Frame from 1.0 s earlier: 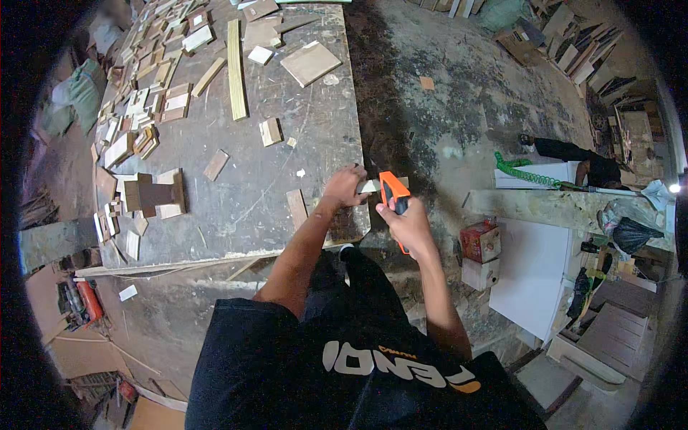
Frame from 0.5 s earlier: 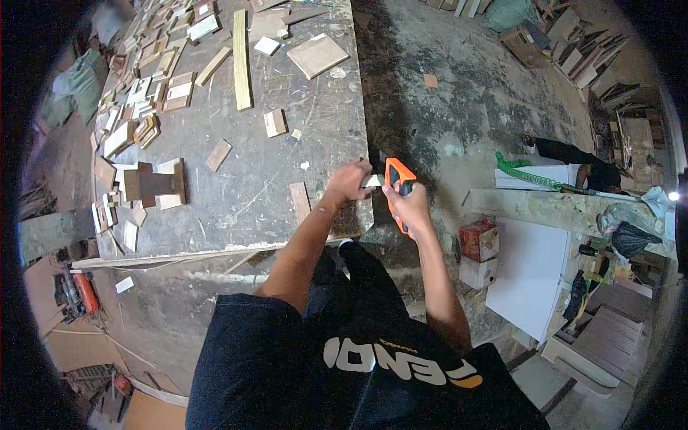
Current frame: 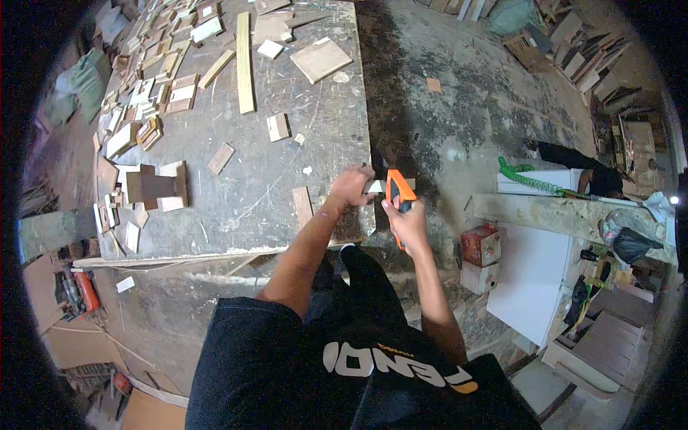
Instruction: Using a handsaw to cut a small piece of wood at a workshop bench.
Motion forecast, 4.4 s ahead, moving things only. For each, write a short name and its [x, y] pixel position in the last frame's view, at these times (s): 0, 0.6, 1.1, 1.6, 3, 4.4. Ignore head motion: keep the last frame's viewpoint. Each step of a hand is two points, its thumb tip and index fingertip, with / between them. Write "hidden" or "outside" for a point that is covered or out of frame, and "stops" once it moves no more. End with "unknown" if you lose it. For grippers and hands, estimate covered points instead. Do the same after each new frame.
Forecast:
orange-handled handsaw: [400, 193] [402, 194] [406, 204] [402, 211] [396, 198] [391, 193]
left hand: [371, 197]/[369, 178] [371, 196]/[369, 179] [371, 194]/[365, 180] [355, 157]/[351, 157] [358, 175]/[349, 158] [358, 176]/[347, 158]
right hand: [382, 204]/[391, 209] [386, 206]/[395, 212] [391, 208]/[405, 216] [395, 209]/[395, 223] [383, 216]/[393, 220] [376, 206]/[388, 214]

